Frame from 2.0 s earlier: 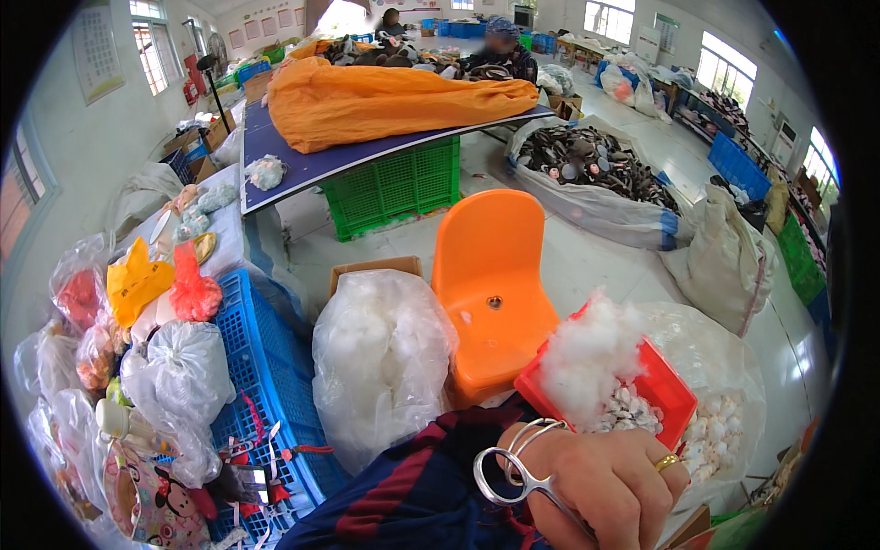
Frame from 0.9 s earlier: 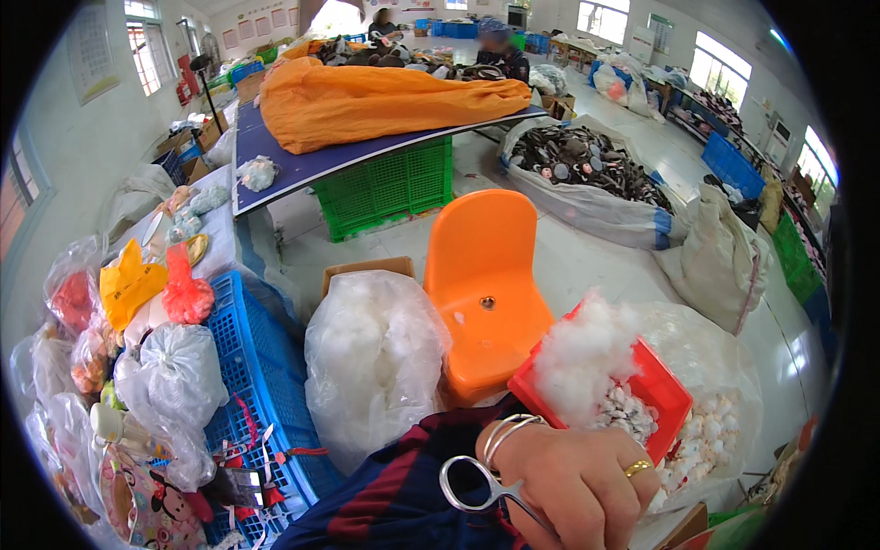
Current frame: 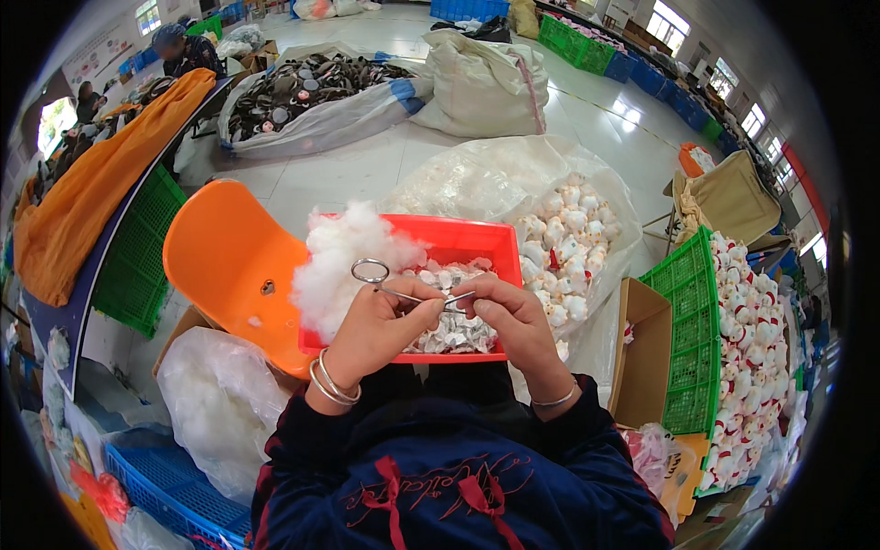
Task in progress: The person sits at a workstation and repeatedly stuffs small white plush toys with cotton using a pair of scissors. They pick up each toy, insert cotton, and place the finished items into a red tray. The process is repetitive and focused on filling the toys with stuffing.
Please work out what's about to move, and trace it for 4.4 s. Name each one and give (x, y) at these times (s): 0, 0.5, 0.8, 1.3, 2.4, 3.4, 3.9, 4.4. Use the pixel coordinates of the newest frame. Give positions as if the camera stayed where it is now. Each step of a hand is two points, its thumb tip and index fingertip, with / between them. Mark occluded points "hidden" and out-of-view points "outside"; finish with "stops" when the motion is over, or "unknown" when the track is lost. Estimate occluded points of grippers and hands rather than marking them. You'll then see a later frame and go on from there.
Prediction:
metal scissor-like forceps: (413, 294) (418, 287) (423, 290) (430, 284) (421, 284) (431, 287) stops
left hand: (438, 305)/(443, 307) (438, 298)/(444, 301) (440, 299)/(441, 301) (446, 299)/(442, 298) (439, 295)/(438, 296) (444, 298)/(442, 295) (441, 296)/(439, 293) (443, 294)/(442, 287)
right hand: (478, 307)/(457, 294) (477, 307)/(460, 295) (481, 300)/(466, 290) (469, 291)/(468, 290) (496, 281)/(484, 290) (478, 284)/(468, 284) (496, 269)/(487, 276) (481, 280)/(468, 281)

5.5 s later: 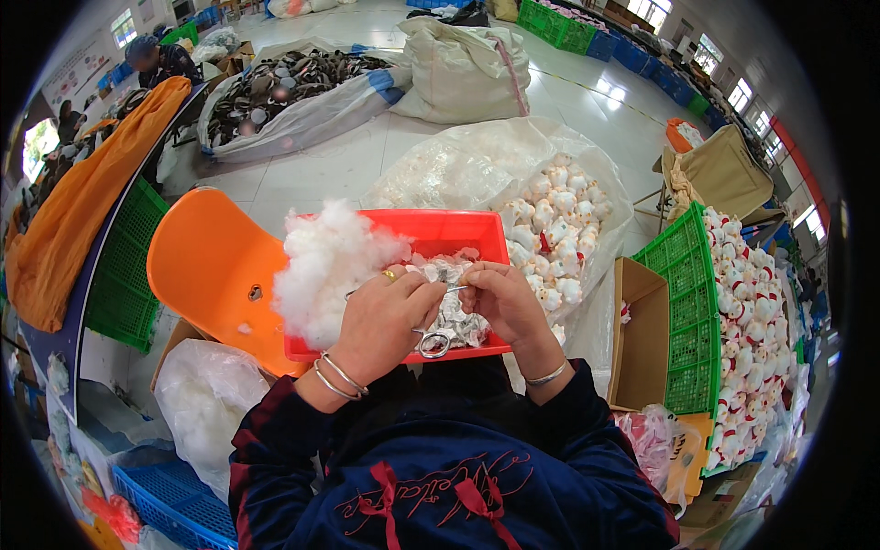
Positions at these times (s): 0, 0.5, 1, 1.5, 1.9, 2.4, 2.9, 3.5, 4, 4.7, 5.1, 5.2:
metal scissor-like forceps: (435, 316) (426, 302) (386, 276) (389, 272) (407, 270) (392, 263) (433, 261) (438, 249) (439, 254) (433, 258) (450, 269) (447, 273)
left hand: (431, 305)/(437, 293) (424, 301)/(430, 289) (417, 281)/(425, 266) (418, 279)/(423, 256) (433, 278)/(439, 254) (414, 275)/(419, 238) (434, 275)/(428, 219) (461, 260)/(416, 213) (472, 279)/(419, 212) (464, 287)/(418, 225) (465, 297)/(442, 226) (449, 292)/(436, 228)
right hand: (470, 273)/(461, 282) (474, 271)/(457, 280) (473, 272)/(470, 294) (469, 250)/(470, 271) (459, 259)/(460, 254) (480, 252)/(478, 259) (446, 292)/(433, 266) (459, 275)/(436, 259) (452, 288)/(436, 260) (444, 304)/(429, 277) (456, 299)/(430, 287) (458, 299)/(435, 291)

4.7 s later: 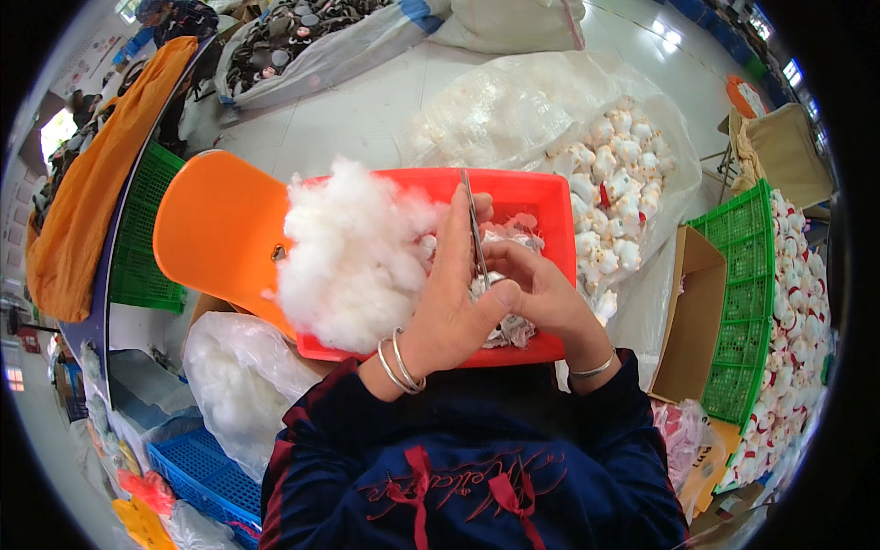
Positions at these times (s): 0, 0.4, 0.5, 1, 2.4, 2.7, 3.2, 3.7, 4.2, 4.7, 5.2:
metal scissor-like forceps: (477, 236) (499, 252) (495, 251) (551, 237) (473, 271) (500, 238) (478, 272) (479, 280) (475, 287) (471, 290) (486, 315)
small white fabric toy piece: hidden hidden hidden hidden (444, 270) (469, 272) (440, 248) (432, 247) (433, 253) (431, 256) (438, 289)
left hand: (514, 288)/(458, 190) (515, 293)/(491, 197) (495, 282)/(482, 198) (377, 288)/(378, 268) (442, 276)/(448, 267) (460, 276)/(464, 272) (431, 249)/(441, 254) (415, 244)/(429, 243) (419, 251)/(428, 246) (424, 265)/(423, 253) (430, 290)/(432, 293)
right hand: (488, 295)/(471, 254) (504, 290)/(473, 267) (505, 288)/(479, 271) (536, 281)/(523, 256) (487, 322)/(493, 296) (479, 284)/(482, 269) (496, 315)/(497, 285) (499, 324)/(501, 296) (488, 342)/(494, 305) (485, 344)/(490, 309) (510, 360)/(516, 334)

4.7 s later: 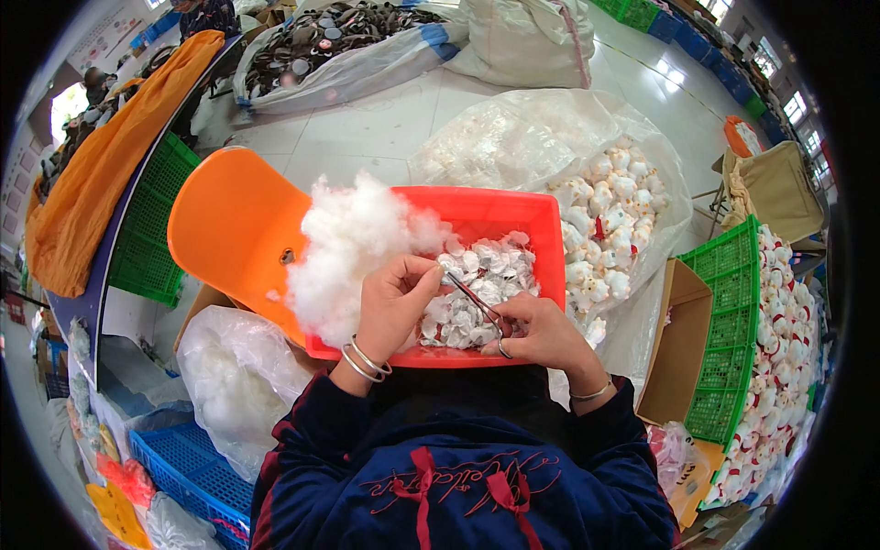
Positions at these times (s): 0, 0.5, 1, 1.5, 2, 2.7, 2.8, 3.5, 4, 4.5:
metal scissor-like forceps: (478, 302) (491, 326) (501, 325) (504, 316) (474, 308) (459, 300) (475, 305) stops
small white fabric toy piece: (445, 268) (450, 298) (460, 299) (456, 277) (432, 276) (436, 269) (437, 268) (441, 262) (443, 263) (434, 272)
left hand: (440, 275)/(439, 264) (445, 297)/(446, 301) (453, 301)/(459, 298) (446, 277)/(451, 279) (425, 270)/(427, 266) (414, 257)/(421, 253) (433, 259)/(444, 255) (428, 256)/(444, 253) (431, 261)/(449, 260) (424, 267)/(436, 265)
right hand: (488, 351)/(494, 321) (511, 367)/(517, 344) (526, 366)/(533, 346) (525, 351)/(531, 330) (501, 350)/(510, 332) (483, 344)/(493, 325) (489, 345)/(499, 327) (488, 350)/(498, 338) (484, 345)/(488, 322) (486, 340)/(490, 317)

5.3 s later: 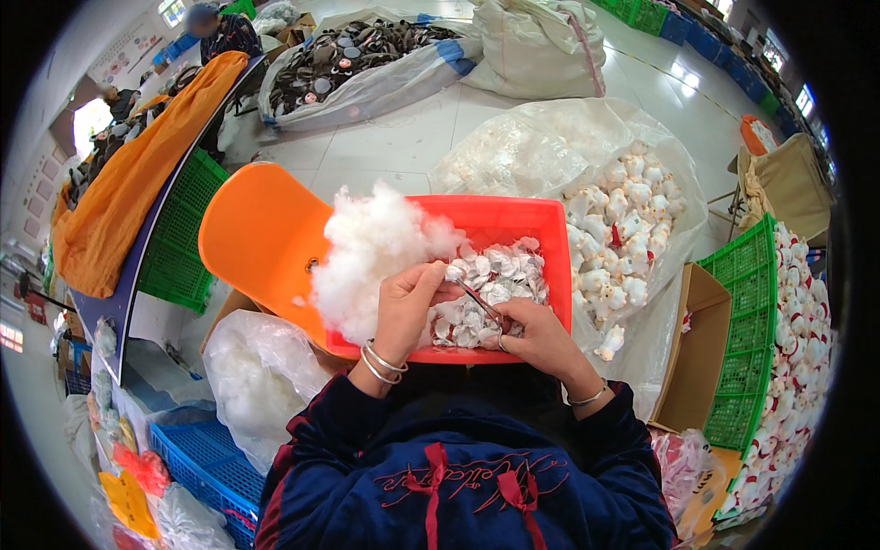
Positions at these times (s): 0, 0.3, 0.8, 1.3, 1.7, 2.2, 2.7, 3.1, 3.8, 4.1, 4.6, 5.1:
metal scissor-like forceps: (485, 305) (483, 308) (487, 312) (499, 328) (505, 329) (505, 327) (516, 318) (500, 315) (495, 305) (498, 305) (489, 302) (489, 307)
small white fabric toy piece: (452, 274) (453, 277) (450, 280) (459, 302) (467, 307) (454, 310) (470, 297) (463, 269) (464, 271) (469, 273) (444, 273) (423, 271)
left hand: (439, 269)/(451, 268) (443, 272)/(450, 270) (444, 282)/(444, 271) (456, 307)/(457, 308) (460, 316)/(461, 314) (439, 309)/(444, 306) (458, 299)/(468, 295) (462, 274)/(465, 267) (462, 276)/(467, 262) (467, 281)/(474, 270) (439, 276)/(444, 272) (419, 269)/(415, 274)
right hand: (487, 345)/(491, 318) (488, 357)/(493, 322) (494, 356)/(497, 327) (519, 371)/(526, 350) (526, 370)/(533, 347) (534, 367)/(538, 344) (544, 354)/(547, 335) (511, 366)/(529, 355) (503, 348)/(517, 337) (502, 348)/(516, 337) (516, 340)/(516, 312) (501, 309)/(493, 292)

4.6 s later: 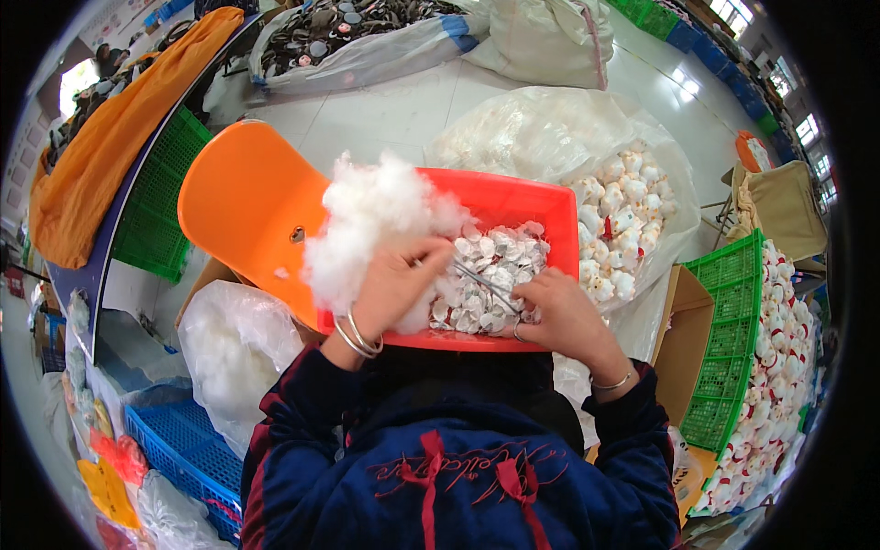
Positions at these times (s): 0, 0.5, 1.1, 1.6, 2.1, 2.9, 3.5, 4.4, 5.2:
metal scissor-like forceps: (491, 286) (492, 292) (493, 299) (488, 291) (515, 282) (512, 293) (507, 293) (546, 281) (526, 271)
small white fabric toy piece: (448, 253) (420, 248) (451, 232) (425, 215) (450, 234) (468, 251) (422, 206) (437, 199) (479, 228)
small tuft of white cotton: hidden hidden hidden (449, 262) (474, 245) (477, 265) (467, 256) (515, 244) (496, 234)
left hand: (443, 256)/(448, 251) (417, 246)/(411, 251) (427, 216)/(445, 229) (409, 207)/(425, 216) (449, 235)/(462, 228) (465, 259)/(476, 257) (412, 208)/(424, 198) (423, 195)/(436, 203) (474, 233)/(480, 228)
right hand: (518, 327)/(518, 298) (500, 293)/(493, 275) (510, 338)/(505, 304) (507, 329)/(513, 292) (527, 317)/(530, 289) (523, 324)/(524, 297) (524, 330)/(523, 305) (550, 326)/(549, 293) (537, 312)/(543, 286)

